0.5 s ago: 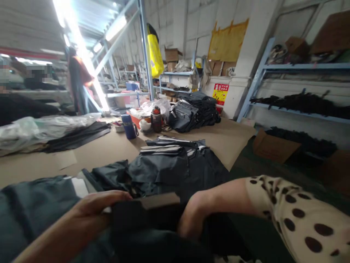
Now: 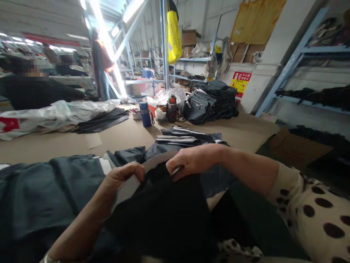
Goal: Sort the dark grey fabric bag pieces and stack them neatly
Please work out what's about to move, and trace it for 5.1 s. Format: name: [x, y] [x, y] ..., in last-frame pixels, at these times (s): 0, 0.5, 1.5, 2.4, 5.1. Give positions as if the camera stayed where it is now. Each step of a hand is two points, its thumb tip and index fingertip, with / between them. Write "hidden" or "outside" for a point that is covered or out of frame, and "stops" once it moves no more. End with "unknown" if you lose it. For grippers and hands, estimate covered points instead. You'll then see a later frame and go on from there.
dark grey fabric bag piece: [159, 212] [214, 156] [245, 137] stops
dark grey fabric bag piece: [178, 161] [178, 161] [178, 161] [183, 178] [215, 190]
left hand: [146, 178]/[142, 183] [177, 156]/[174, 156] [185, 180]/[180, 177] [176, 159]/[174, 158] unknown
right hand: [179, 181]/[180, 182] [226, 132]/[221, 128] [201, 145]/[200, 147] [180, 155]/[178, 153] [238, 164]/[232, 170]

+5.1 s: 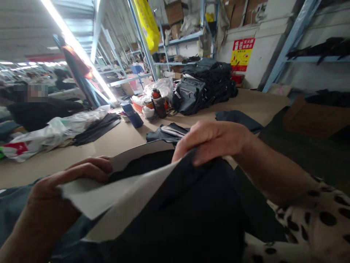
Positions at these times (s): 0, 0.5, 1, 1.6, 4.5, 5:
dark grey fabric bag piece: [164, 208] [148, 189] [232, 123] [235, 129] hidden hidden
dark grey fabric bag piece: hidden hidden [180, 196] [182, 197] [228, 121] [237, 129]
dark grey fabric bag piece: hidden hidden hidden hidden [175, 182] [186, 180]
right hand: [178, 180]/[174, 187] [155, 159]/[157, 162] [229, 97]/[228, 93] [175, 167]/[175, 166] [230, 98]/[229, 93] [166, 150]/[169, 153]

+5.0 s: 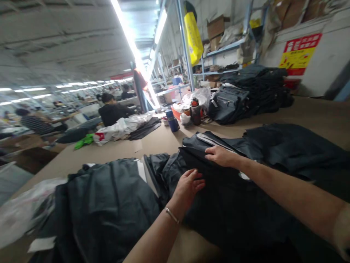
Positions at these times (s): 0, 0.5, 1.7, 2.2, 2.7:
dark grey fabric bag piece: [224, 194] [204, 197] [202, 213] [192, 207] [258, 142]
left hand: [197, 172]/[197, 171] [189, 182]/[196, 174] [170, 194]/[174, 199] unknown
right hand: [205, 157]/[207, 161] [200, 184]/[196, 178] [248, 224]/[255, 228] [202, 181]/[203, 180] [284, 108]/[285, 108]

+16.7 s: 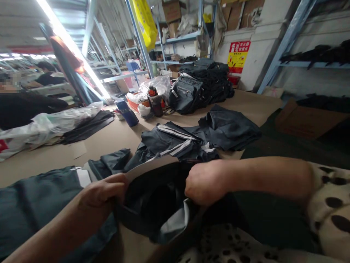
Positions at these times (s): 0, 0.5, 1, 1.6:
dark grey fabric bag piece: [159, 201] [154, 219] [192, 158] [230, 127]
right hand: [194, 196]/[196, 200] [166, 186]/[166, 185] [195, 120]/[196, 120] [175, 152]/[173, 153]

